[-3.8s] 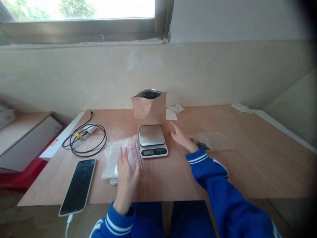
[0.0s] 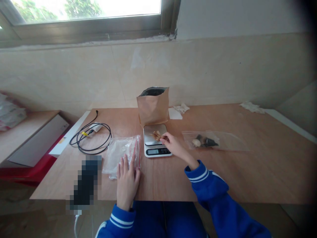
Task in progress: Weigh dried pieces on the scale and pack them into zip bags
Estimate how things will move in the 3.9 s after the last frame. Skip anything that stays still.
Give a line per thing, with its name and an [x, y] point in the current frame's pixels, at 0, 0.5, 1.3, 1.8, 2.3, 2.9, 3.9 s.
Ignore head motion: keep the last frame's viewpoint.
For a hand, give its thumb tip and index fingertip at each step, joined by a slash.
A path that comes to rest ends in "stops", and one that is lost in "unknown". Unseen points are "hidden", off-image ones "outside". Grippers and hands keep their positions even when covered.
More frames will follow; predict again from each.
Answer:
brown paper pouch: [154, 106] [154, 106] [154, 106] [154, 106] [154, 114] [154, 116] [152, 107]
right hand: [160, 140]/[161, 141] [155, 140]/[157, 141] [165, 136]/[169, 140] [166, 113]/[164, 106] [158, 105]/[157, 110] [160, 113]/[156, 114] [164, 134]/[163, 135]

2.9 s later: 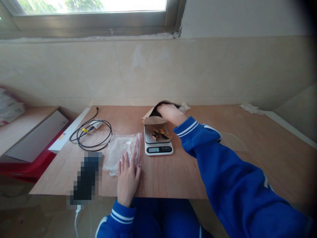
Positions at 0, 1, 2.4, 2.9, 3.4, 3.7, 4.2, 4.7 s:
brown paper pouch: [156, 114] [154, 105] [154, 105] [157, 115] [159, 116] [159, 115] [157, 112] [156, 102]
right hand: [162, 111]/[157, 112] [165, 132]/[164, 133] [161, 99]/[158, 96] [166, 111]/[161, 114] [160, 118]/[159, 115] [164, 115]/[161, 113] [166, 109]/[162, 110] [167, 92]/[164, 85]

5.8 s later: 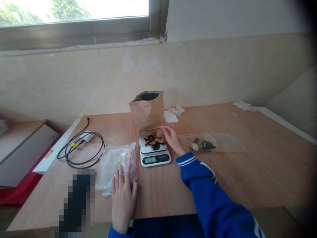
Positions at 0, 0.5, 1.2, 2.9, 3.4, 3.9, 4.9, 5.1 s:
brown and black dried peel: hidden hidden hidden hidden hidden hidden [168, 135] [178, 151]
right hand: [163, 129]/[160, 128] [158, 113]/[154, 103] [149, 111]/[145, 105] unknown

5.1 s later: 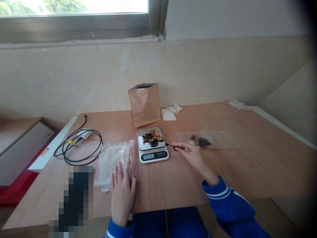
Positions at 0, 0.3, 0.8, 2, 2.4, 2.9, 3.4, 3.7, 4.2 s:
brown and black dried peel: [176, 147] [178, 151] [180, 155] stops
dark round dried peel: [154, 143] [154, 143] [154, 143] [177, 142] stops
tan oval dried peel: hidden [171, 147] [182, 146] [160, 138] [160, 140] [148, 143] stops
right hand: [176, 148]/[173, 144] [180, 149]/[175, 144] [182, 141]/[178, 143] [176, 136]/[176, 136] [162, 139]/[160, 135] [147, 142]/[147, 141] [173, 141]/[171, 141] [180, 152]/[180, 149] [178, 153]/[177, 151]

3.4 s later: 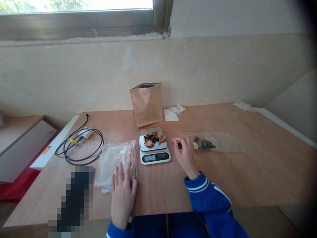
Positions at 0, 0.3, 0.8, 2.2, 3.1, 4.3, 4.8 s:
dark round dried peel: [180, 145] [180, 145] [180, 145] [180, 145] [180, 145] [150, 145] [150, 144]
small dark pointed dried peel: hidden hidden hidden [149, 136] [178, 133] [176, 136] [176, 136]
right hand: [176, 142]/[173, 142] [183, 154]/[183, 150] [181, 155]/[179, 152] [146, 135]/[143, 135] [177, 133]/[177, 131] [158, 146]/[155, 142] [181, 159]/[182, 150]

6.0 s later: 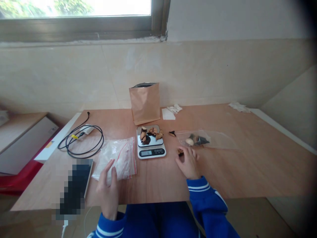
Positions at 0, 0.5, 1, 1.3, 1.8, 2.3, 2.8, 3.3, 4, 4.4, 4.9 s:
clear zip bag with red seal: [117, 159] [118, 163] [116, 163] [118, 163] [122, 163] [124, 164] [131, 166] [147, 164] [135, 183] [129, 156] [127, 146]
brown and black dried peel: [180, 153] [180, 153] [180, 153] [180, 156] [180, 161] [148, 140] stops
dark round dried peel: [147, 140] [147, 140] [150, 145] [175, 147] stops
left hand: [115, 170]/[113, 162] [122, 177]/[121, 166] [119, 180]/[118, 171] [123, 179]/[122, 170] [125, 177]/[125, 170] [125, 179]/[126, 173] [130, 188]/[130, 178] [104, 189]/[102, 189] [119, 187]/[122, 184] [113, 151]/[118, 151] [117, 141]/[120, 140]
right hand: [179, 155]/[178, 149] [161, 157]/[158, 148] [151, 146]/[149, 146] [177, 148]/[174, 147] [177, 162]/[178, 158] [147, 146]/[148, 143] [141, 187]/[138, 179] [158, 167]/[157, 177] [154, 172]/[154, 186] [160, 169]/[156, 172] [160, 157]/[155, 150]

